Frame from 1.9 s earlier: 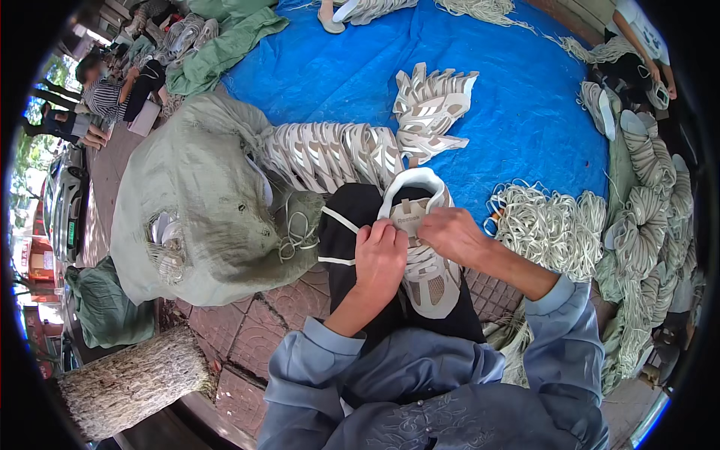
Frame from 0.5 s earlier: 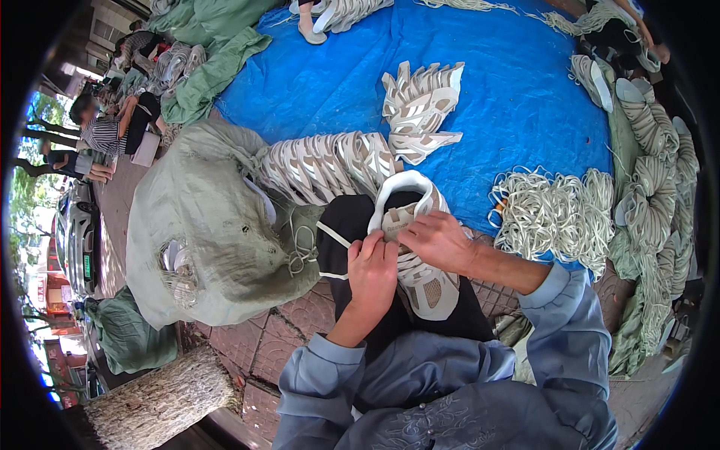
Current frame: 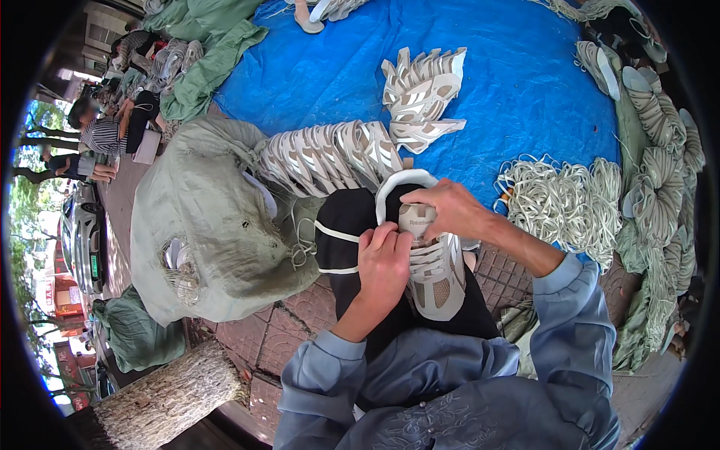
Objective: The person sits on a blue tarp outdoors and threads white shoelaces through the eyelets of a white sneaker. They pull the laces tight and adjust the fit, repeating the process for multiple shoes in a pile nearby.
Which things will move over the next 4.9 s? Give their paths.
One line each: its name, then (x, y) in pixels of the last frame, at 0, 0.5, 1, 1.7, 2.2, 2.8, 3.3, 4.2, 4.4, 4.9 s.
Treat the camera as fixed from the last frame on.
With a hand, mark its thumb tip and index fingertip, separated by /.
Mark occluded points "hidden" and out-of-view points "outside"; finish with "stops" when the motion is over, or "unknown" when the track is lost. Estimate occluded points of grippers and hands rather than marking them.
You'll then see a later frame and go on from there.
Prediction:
left hand: (403, 248)/(407, 240) (400, 247)/(401, 240) (397, 246)/(399, 244) (400, 247)/(400, 242) (411, 240)/(415, 237) (410, 246)/(413, 236) (411, 253)/(415, 242) (418, 266)/(419, 245) stops
right hand: (427, 239)/(401, 201) (428, 237)/(430, 233) (419, 239)/(424, 239) (424, 244)/(426, 242) (434, 246)/(434, 244) (427, 253)/(425, 250) (423, 242)/(418, 232) (425, 241)/(419, 230) (422, 242)/(409, 221) (438, 232)/(432, 221)

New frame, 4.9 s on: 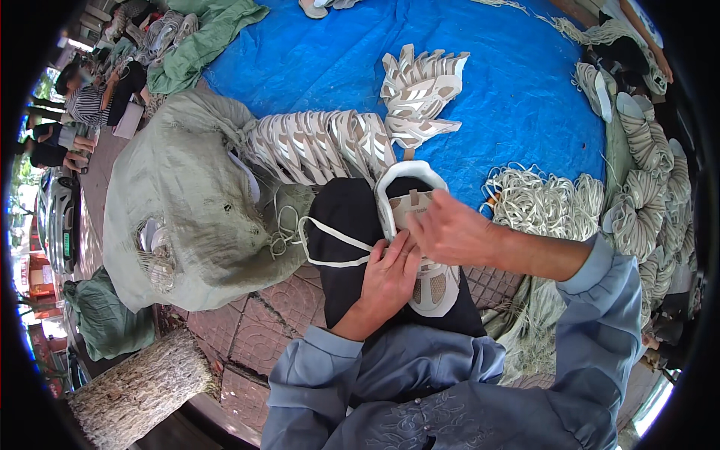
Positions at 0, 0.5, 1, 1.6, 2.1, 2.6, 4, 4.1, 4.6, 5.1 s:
white shoelace: (425, 263) (423, 259) (422, 259) (422, 259) (420, 247) (420, 247) (426, 244) (422, 238) stops
left hand: (413, 266)/(417, 244) (405, 252)/(412, 239) (402, 244)/(406, 233) (399, 238)/(399, 231) (401, 228)/(400, 230) (399, 229)/(397, 228) (389, 226)/(391, 222) (324, 206)/(326, 201) (149, 253)/(147, 250) (132, 235)/(130, 235)
right hand: (437, 230)/(432, 218) (420, 234)/(423, 229) (417, 228)/(422, 225) (423, 224)/(426, 221) (441, 224)/(440, 228) (457, 226)/(455, 227) (476, 203)/(477, 207) (488, 188)/(487, 193) (535, 166)/(533, 163) (545, 121)/(541, 116)

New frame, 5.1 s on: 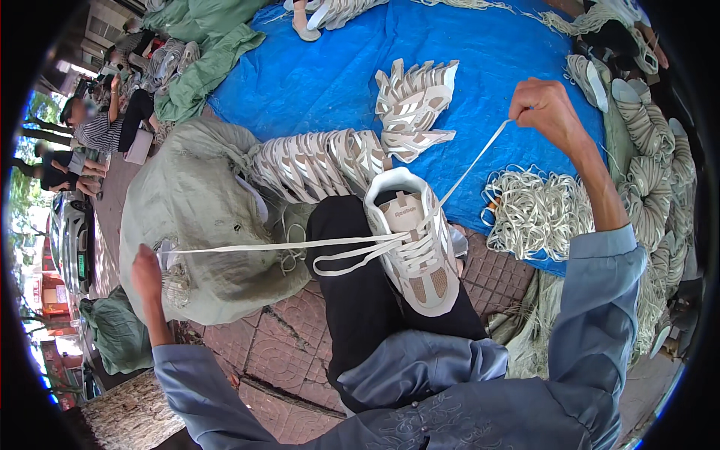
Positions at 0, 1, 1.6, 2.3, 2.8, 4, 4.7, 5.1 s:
left hand: (148, 254)/(146, 253) (368, 237)/(372, 233) (373, 229)/(378, 225) (360, 254)/(365, 253) (324, 254)/(327, 245) (129, 271)/(129, 264) (232, 229)/(234, 221) (375, 243)/(376, 241)
right hand: (523, 119)/(518, 114) (421, 231)/(411, 226) (481, 194)/(477, 190) (508, 187)/(508, 188) (512, 185)/(514, 187) (611, 113)/(604, 105) (584, 121)/(578, 111) (400, 245)/(392, 240)

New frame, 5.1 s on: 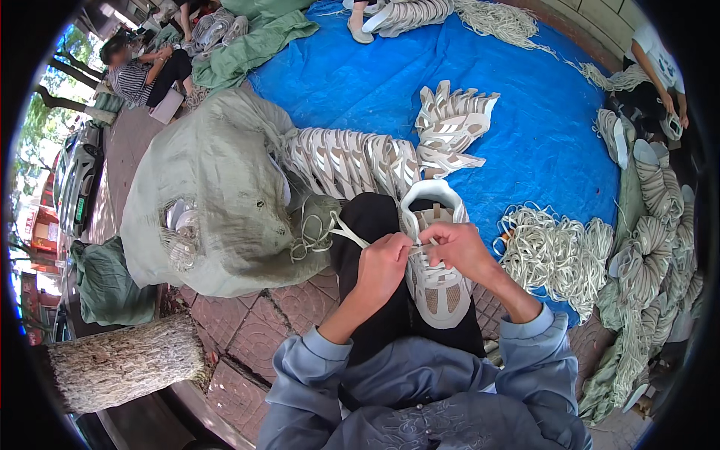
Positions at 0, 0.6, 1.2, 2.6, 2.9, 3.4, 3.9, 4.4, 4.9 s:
white and beige sneaker: (436, 254) (436, 256) (434, 256) (425, 261) (423, 260) (433, 255) stops
white shoelace: (432, 264) (430, 267) (435, 263) (428, 269) (427, 267) (438, 249) (435, 250) stops
left hand: (405, 245)/(406, 243) (405, 261)/(409, 255) (410, 257)/(411, 250) (436, 241)/(434, 244) (430, 244)/(424, 247) (427, 264)/(434, 268) (207, 181)/(213, 175) (399, 260)/(408, 247) (396, 249)/(393, 259)
right hand: (428, 251)/(421, 245) (433, 269)/(424, 255) (451, 248)/(445, 237) (452, 251)/(457, 250) (449, 251)/(454, 244) (409, 283)/(411, 276) (581, 157)/(573, 159) (575, 161)/(568, 163) (593, 163)/(587, 166)

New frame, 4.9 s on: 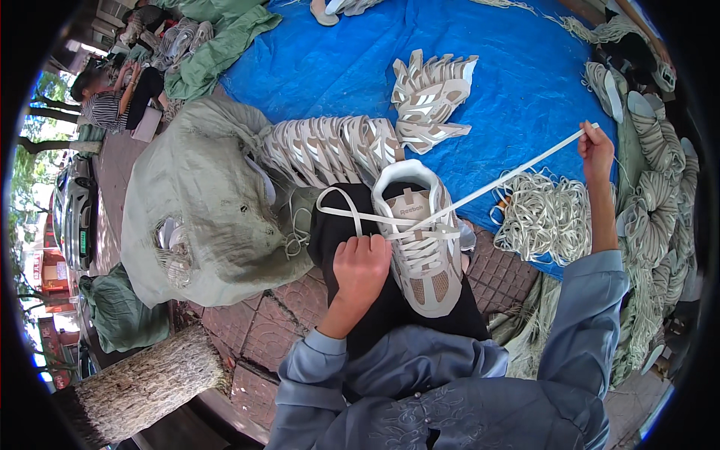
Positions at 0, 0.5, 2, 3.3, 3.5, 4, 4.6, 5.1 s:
white shoelace: (419, 237) (418, 236) (417, 235) (416, 239) (411, 245) (406, 249) (404, 252) (405, 256)
left hand: (378, 238)/(376, 250) (341, 251)/(343, 240) (125, 221)/(137, 226) (338, 200)/(346, 191) (381, 226)/(380, 223) (377, 233)/(375, 228) (376, 243)/(375, 236) (389, 245)/(390, 234)
right hand: (587, 120)/(580, 124) (591, 103)/(588, 113) (586, 96)/(586, 107) (417, 226)/(416, 224) (411, 248)/(416, 243) (411, 264)/(413, 256) (410, 268)/(413, 260) (408, 272)/(410, 263)

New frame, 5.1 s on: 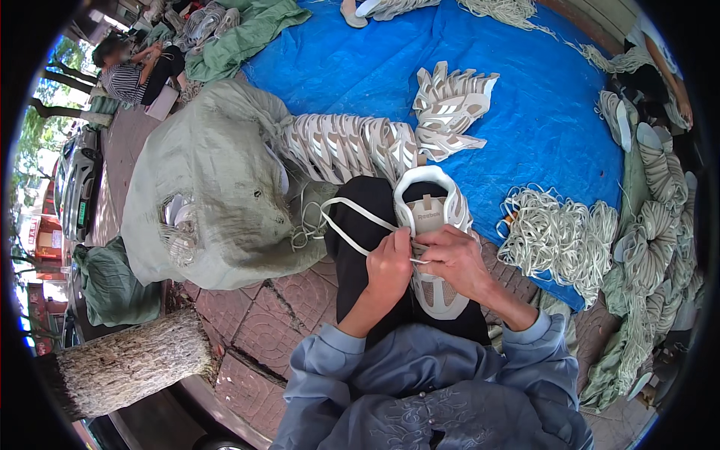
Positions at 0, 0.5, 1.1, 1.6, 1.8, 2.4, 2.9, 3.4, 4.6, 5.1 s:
white shoelace: (420, 253) (430, 247) (428, 251) (428, 257) (427, 255) (431, 254) (434, 243) (437, 239) (426, 244) (425, 252)
left hand: (404, 242)/(407, 231) (407, 234)/(395, 231) (416, 234)/(415, 232) (438, 222)/(435, 224) (433, 223)/(430, 223) (424, 231)/(424, 228) (406, 226)/(409, 228) (281, 184)/(296, 163) (363, 195)/(367, 184) (391, 234)/(390, 232)
right hand: (422, 269)/(424, 261) (460, 230)/(456, 226) (444, 229)/(454, 232) (446, 235)/(453, 230) (447, 237)/(451, 230) (451, 231)/(455, 224) (450, 231)/(454, 224) (542, 170)/(530, 170) (426, 241)/(429, 235) (428, 255)/(431, 248)

